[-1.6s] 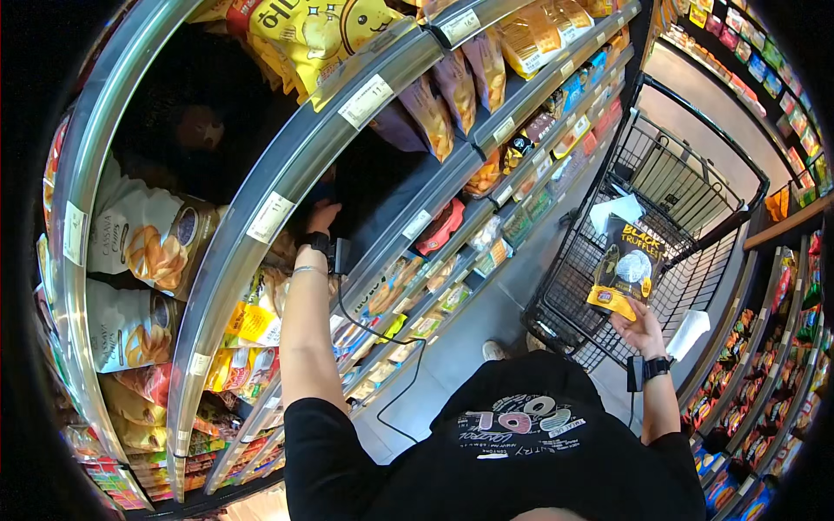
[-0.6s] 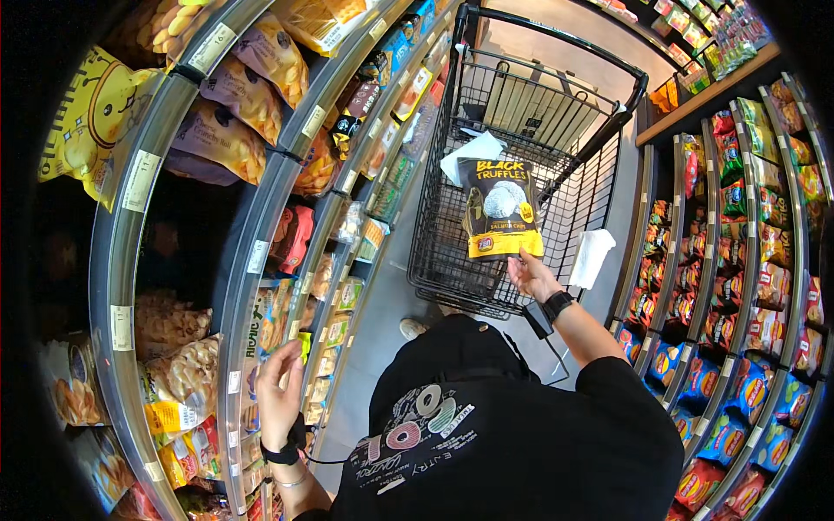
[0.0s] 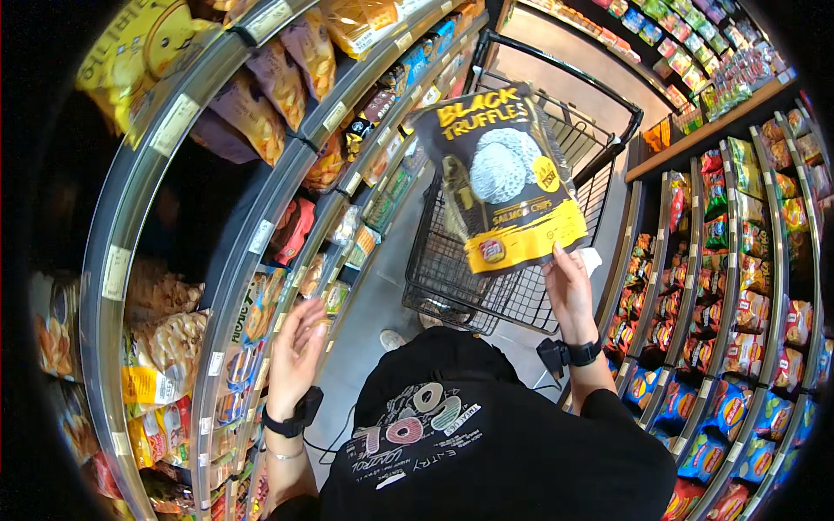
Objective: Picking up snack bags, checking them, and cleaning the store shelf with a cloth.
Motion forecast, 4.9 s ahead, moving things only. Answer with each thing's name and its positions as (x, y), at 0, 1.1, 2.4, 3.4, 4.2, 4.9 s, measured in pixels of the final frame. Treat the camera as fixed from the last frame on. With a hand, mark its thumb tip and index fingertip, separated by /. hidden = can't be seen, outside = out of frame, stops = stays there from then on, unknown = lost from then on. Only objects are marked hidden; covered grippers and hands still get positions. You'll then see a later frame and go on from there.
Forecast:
black truffle salmon chips bag: (502, 178) (266, 281) (266, 294) (321, 236) (281, 280) (279, 281)
left hand: (319, 330)/(314, 299) (254, 343)/(238, 316) (273, 312)/(284, 304) (317, 352)/(283, 306) (307, 371)/(280, 345) (313, 379)/(279, 349)
right hand: (560, 249)/(554, 234) (412, 320)/(392, 304) (399, 321)/(393, 282) (420, 273)/(400, 262) (379, 257)/(359, 257) (380, 257)/(359, 259)

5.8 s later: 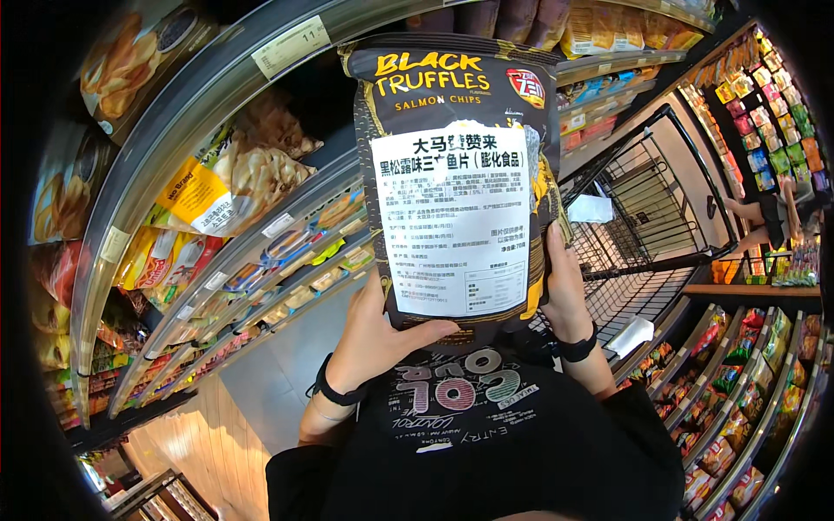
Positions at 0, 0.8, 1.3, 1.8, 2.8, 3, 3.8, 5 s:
black truffle salmon chips bag: (459, 185) (474, 172) (559, 181) (566, 217) (379, 102) (360, 86) (339, 88) (385, 57)
left hand: (452, 325)/(415, 262) (441, 309)/(413, 249) (425, 273)/(413, 207) (476, 274)/(478, 233) (316, 99)/(339, 104) (298, 77)/(307, 77) (296, 130)/(288, 122) (381, 137)/(373, 105)
right hand: (553, 226)/(525, 219) (550, 231)/(526, 224) (548, 246)/(527, 229) (500, 286)/(505, 247) (494, 297)/(496, 260) (500, 301)/(503, 267) (516, 298)/(522, 273) (549, 318)/(555, 317)

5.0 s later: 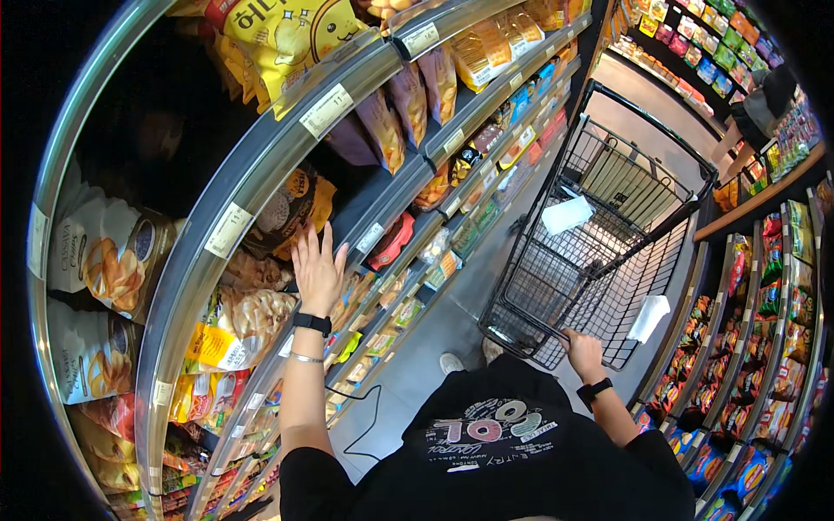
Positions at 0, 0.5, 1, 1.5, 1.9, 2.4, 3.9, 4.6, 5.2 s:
yellow honey butter chips bag: (289, 36) (289, 36) (289, 36) (289, 36) (289, 36) (281, 15) (448, 124) (555, 141) (605, 121)
black wire shopping cart: (596, 232) (607, 217) (614, 199) (613, 195) (609, 190) (612, 187) (662, 161) stops
left hand: (342, 248)/(326, 224) (358, 255)/(335, 236) (386, 248)/(354, 229) (406, 179)/(396, 159) (309, 83)/(222, 63) (305, 43)/(281, 46) (437, 186)/(400, 166) (540, 201)/(506, 160) (582, 171)/(559, 136)
right hand: (561, 340)/(566, 335) (579, 316)/(584, 313) (588, 275)/(596, 277) (595, 258)/(604, 261) (591, 255)/(602, 262) (589, 256)/(600, 261) (594, 158)/(571, 117) (576, 187)/(566, 159) (625, 208)/(651, 168)

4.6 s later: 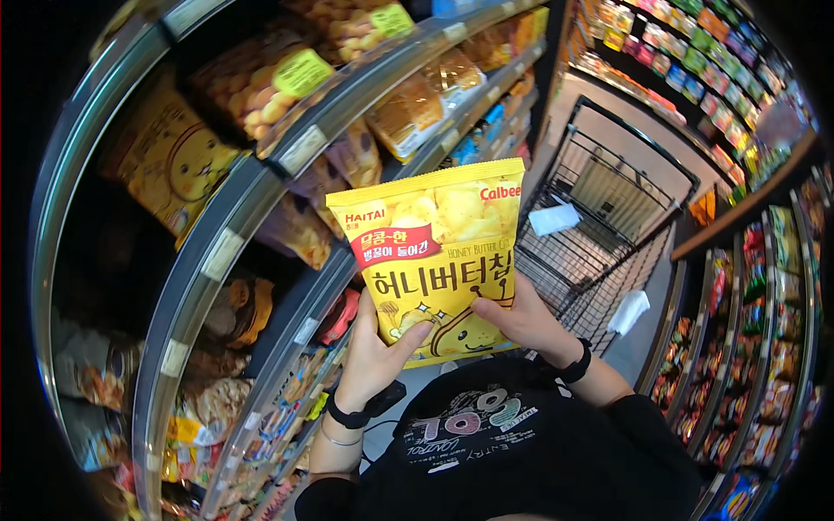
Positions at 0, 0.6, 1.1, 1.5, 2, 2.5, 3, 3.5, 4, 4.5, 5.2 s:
yellow honey butter chips bag: (434, 264) (520, 221) (583, 249) (542, 256) (548, 246) (579, 233) (589, 247) (568, 240) (563, 259) stops
yellow honey butter chips bag: (169, 156) (169, 156) (169, 156) (169, 156) (169, 156) (169, 156) (169, 156) (169, 156) (169, 156) (172, 168) (189, 236)
left hand: (428, 325)/(396, 277) (482, 279)/(456, 241) (517, 384)/(539, 319) (501, 318)/(476, 259) (503, 316)/(476, 257) (413, 317)/(414, 294) (366, 337)/(364, 320) (348, 341)/(338, 324) (147, 238)/(144, 215) (168, 177)/(170, 179) (149, 256)/(166, 231)
right hand: (470, 304)/(467, 264) (536, 315)/(578, 256) (607, 274)/(551, 252) (565, 265)/(525, 260) (532, 296)/(536, 262) (559, 271)/(562, 249) (574, 253)/(574, 250) (570, 242)/(572, 241) (566, 193)/(565, 186) (506, 175)/(474, 168) (497, 193)/(466, 190)

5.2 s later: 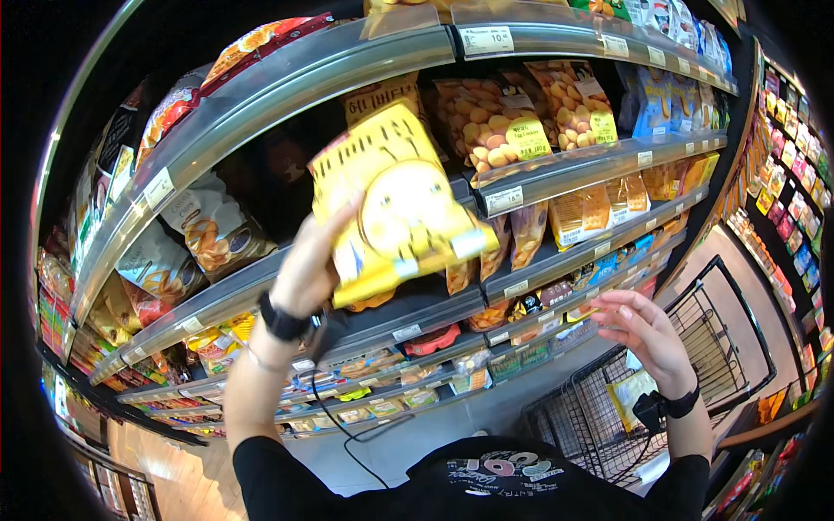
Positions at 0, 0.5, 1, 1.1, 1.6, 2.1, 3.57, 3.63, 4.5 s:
yellow honey butter chips bag: (394, 206) (522, 305) (583, 296) (604, 300) (582, 341) (595, 339) (584, 340) stops
left hand: (357, 197)/(373, 188) (504, 382)/(483, 304) (545, 382)/(551, 331) (551, 420)/(569, 365) (531, 388)/(536, 346) (525, 382)/(529, 338) (528, 369)/(528, 333) (528, 369)/(528, 333) unknown
right hand: (626, 308)/(605, 295) (551, 338)/(553, 310) (559, 361)/(589, 313) (591, 339)/(606, 308) (617, 346)/(615, 322) (654, 308)/(632, 306) (624, 370)/(601, 361) stops

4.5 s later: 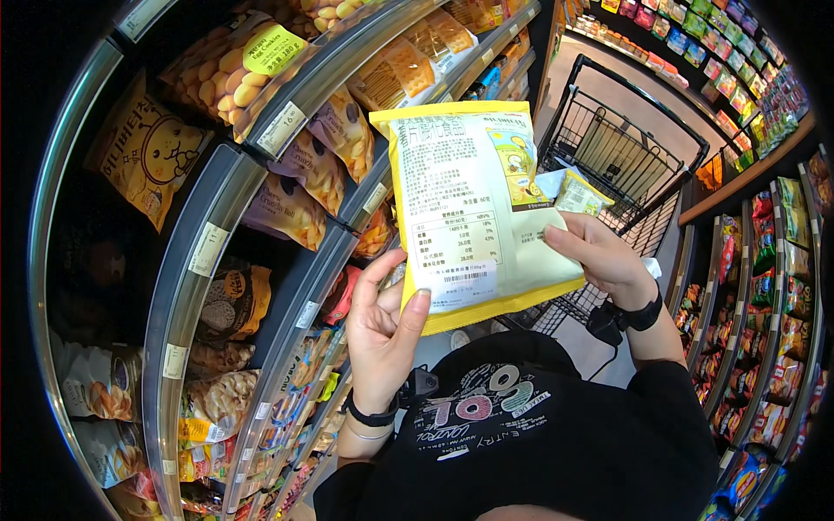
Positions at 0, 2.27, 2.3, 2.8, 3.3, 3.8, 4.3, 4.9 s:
yellow honey butter chips bag: (472, 211) (466, 221) (466, 222) (474, 235) (474, 241) stops
right hand: (546, 230)/(517, 228) (569, 178)/(548, 171) (574, 174)/(551, 169) (547, 159)/(537, 178) (537, 159)/(527, 175) (535, 158)/(525, 175) (541, 159)/(531, 178) (503, 298)/(501, 246)

